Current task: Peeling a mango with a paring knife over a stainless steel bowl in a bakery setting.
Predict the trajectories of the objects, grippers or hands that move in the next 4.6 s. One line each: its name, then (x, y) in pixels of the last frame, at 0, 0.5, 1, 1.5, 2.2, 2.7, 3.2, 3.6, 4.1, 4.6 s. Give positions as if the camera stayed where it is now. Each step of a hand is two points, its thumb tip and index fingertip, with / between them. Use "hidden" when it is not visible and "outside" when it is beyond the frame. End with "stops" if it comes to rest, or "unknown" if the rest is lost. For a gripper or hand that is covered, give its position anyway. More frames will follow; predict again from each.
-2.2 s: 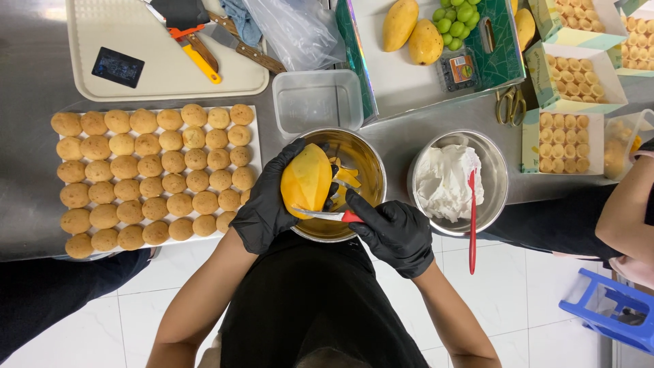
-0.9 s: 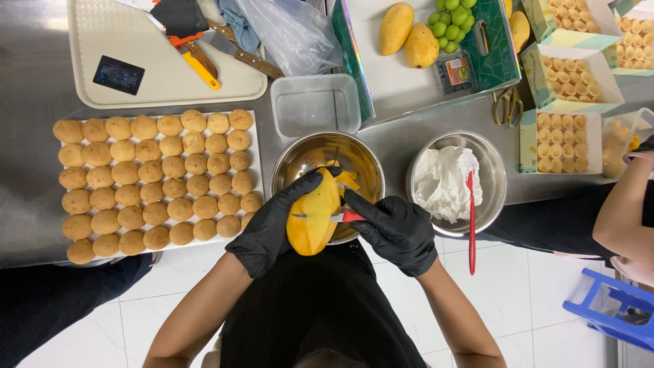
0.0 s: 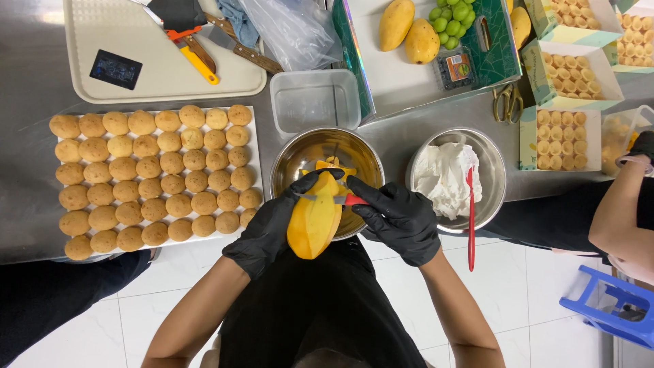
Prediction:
peeled mango: (314, 216) (312, 215) (301, 204) (304, 196) (301, 208) (306, 207) (305, 210) (314, 200) (308, 196) (303, 175)
red-handled paring knife: (344, 200) (355, 181) (344, 186) (324, 214) (333, 201) (330, 190) (329, 177) (341, 154) (334, 160) (334, 226)
left hand: (307, 180)/(326, 181) (308, 178)/(326, 178) (298, 167)/(318, 163) (296, 165)/(319, 164) (301, 166)/(319, 165) (303, 161)/(312, 154) (311, 168)/(312, 153) (316, 175)/(310, 152) (299, 168)/(310, 159) (297, 145)/(316, 148)
right hand: (357, 210)/(355, 181) (364, 193)/(363, 168) (350, 208)/(349, 183) (338, 219)/(332, 191) (346, 208)/(340, 181) (341, 202)/(337, 177) (332, 201)/(332, 180) (341, 178)/(329, 167) (328, 181)/(319, 181) (338, 241)/(338, 206)

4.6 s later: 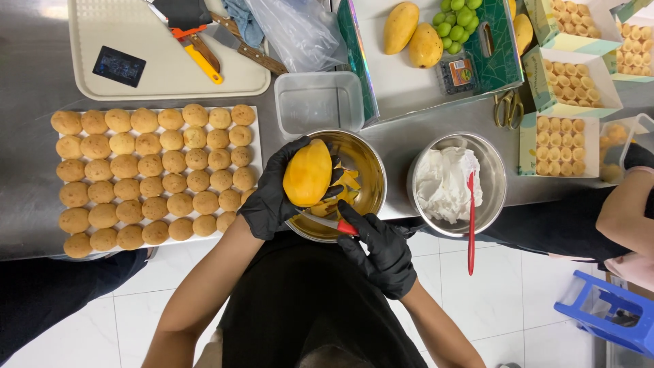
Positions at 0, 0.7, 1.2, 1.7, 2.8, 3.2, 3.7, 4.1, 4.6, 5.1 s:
peeled mango: (307, 174) (319, 186) (314, 195) (320, 207) (313, 223) (312, 226) (314, 226) (315, 222) (311, 221) (313, 191)
red-handled paring knife: (338, 225) (336, 230) (344, 230) (342, 230) (342, 231) (341, 227) (342, 218) (341, 206) (340, 199) (334, 161)
left hand: (302, 144)/(321, 147) (314, 149)/(335, 154) (313, 156)/(330, 156) (311, 158)/(326, 157) (282, 156)/(296, 156) (279, 155)/(295, 155) (275, 156)/(292, 157) (272, 156)/(290, 156) (293, 142)/(318, 143) (300, 140)/(326, 142)
right hand: (341, 240)/(343, 206) (343, 237)/(345, 213) (349, 238)/(354, 216) (348, 238)/(351, 218) (350, 241)/(351, 220) (348, 236)/(352, 217) (350, 227)/(353, 208) (346, 215)/(346, 198) (344, 208)/(345, 192) (342, 174)/(340, 160)

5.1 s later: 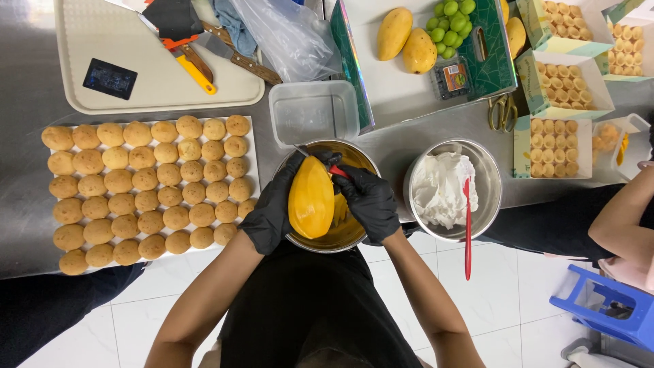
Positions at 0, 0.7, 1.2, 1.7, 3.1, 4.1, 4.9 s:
peeled mango: (311, 198) (304, 135) (302, 131) (304, 133) (298, 167) (304, 187) (307, 197)
red-handled paring knife: (331, 169) (367, 132) (327, 103) (340, 106) (325, 212) (329, 214) (331, 215)
broad mango slice: hidden hidden hidden (316, 103) (333, 116) stops
left hand: (297, 148)/(322, 149) (290, 105)/(296, 107) (286, 99)/(297, 105) (290, 101)/(299, 95) (289, 121)/(316, 113) (299, 139)/(324, 126) (306, 149)/(329, 149)
right hand: (338, 181)/(337, 167) (358, 152)/(361, 135) (319, 126)/(321, 109) (330, 126)/(333, 109) (334, 226)/(333, 199) (340, 221)/(340, 201) (337, 223)/(337, 206)

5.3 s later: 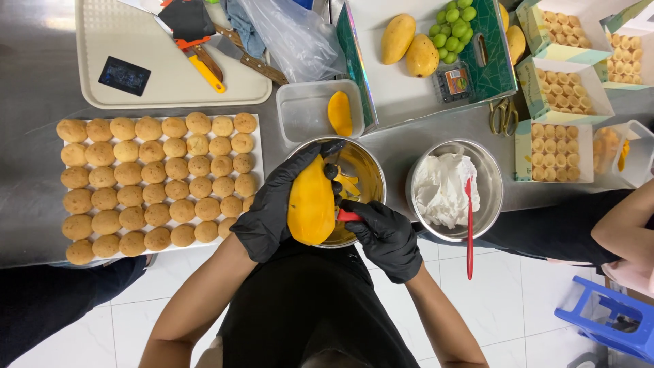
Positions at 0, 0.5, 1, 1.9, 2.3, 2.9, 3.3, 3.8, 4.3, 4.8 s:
peeled mango: (312, 201) (315, 207) (317, 206) (318, 179) (318, 163) (310, 153) (308, 153) (306, 126) (301, 122) (314, 136)
red-handled paring knife: (338, 215) (341, 211) (341, 198) (338, 163) (337, 148) (337, 133) (354, 118) (337, 113) (348, 126) (341, 189)
left hand: (313, 152)/(333, 149) (313, 162)/(337, 160) (312, 158)/(335, 163) (303, 130)/(332, 134) (300, 120)/(331, 117) (303, 113)/(325, 102) (306, 115)/(327, 109) (297, 98)/(302, 102) (290, 92)/(295, 81) (302, 98)/(318, 97)
right hand: (346, 222)/(348, 203) (349, 217)/(349, 198) (350, 205)/(351, 188) (346, 174)/(342, 161) (345, 161)/(344, 145) (349, 144)/(349, 129) (362, 133)/(364, 123) (324, 134)/(335, 117) (346, 145)/(349, 126) (346, 200)/(352, 170)

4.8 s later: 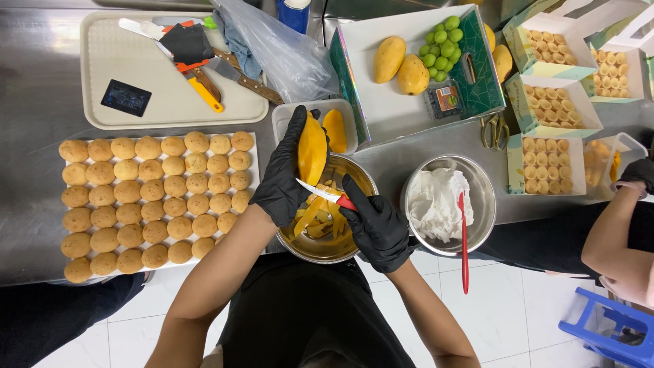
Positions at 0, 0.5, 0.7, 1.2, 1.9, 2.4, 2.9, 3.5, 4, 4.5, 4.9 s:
peeled mango: (312, 149) (320, 161) (318, 165) (325, 175) (324, 184) (319, 192) (314, 198) (322, 183) (313, 143) (302, 137) (307, 147)
red-handled paring knife: (338, 199) (344, 203) (348, 203) (341, 202) (343, 205) (346, 207) (349, 196) (342, 157) (333, 117) (338, 127) (341, 151)
left hand: (300, 114)/(315, 113) (305, 128)/(314, 126) (302, 133)/(310, 126) (308, 142)/(316, 138) (310, 153)/(322, 148) (312, 161)/(325, 160) (308, 163)/(324, 162) (311, 143)/(330, 146) (300, 113)/(313, 116) (283, 100)/(307, 100) (279, 108)/(308, 91)
right hand: (344, 211)/(348, 181) (350, 210)/(353, 183) (353, 210)/(357, 184) (349, 209)/(349, 182) (349, 210)/(348, 184) (353, 212)/(349, 187) (357, 207)/(353, 180) (351, 169)/(349, 145) (330, 135)/(329, 122) (335, 146)/(328, 135) (342, 162)/(331, 170)

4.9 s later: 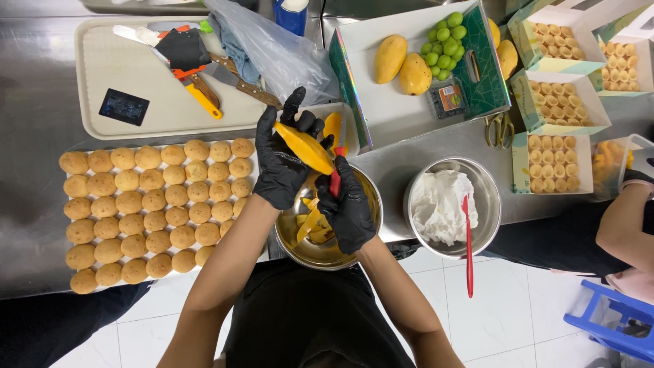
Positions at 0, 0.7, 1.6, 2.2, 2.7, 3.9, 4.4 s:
peeled mango: (305, 148) (305, 150) (321, 180) (322, 193) (321, 198) (302, 129) (314, 213)
red-handled paring knife: (339, 151) (335, 197) (332, 198) (337, 190) (337, 188) (337, 121) (391, 168)
left hand: (274, 110)/(304, 91) (292, 108)/(310, 124) (311, 137)/(322, 138) (314, 141)/(329, 151) (316, 151)/(330, 171) (284, 94)/(303, 99) (320, 192)/(310, 173)
right hand: (340, 163)/(329, 171) (342, 209)/(344, 185) (339, 208)/(340, 183) (346, 201)/(346, 176) (349, 198)/(350, 175) (327, 141)/(331, 124) (383, 183)/(380, 172)

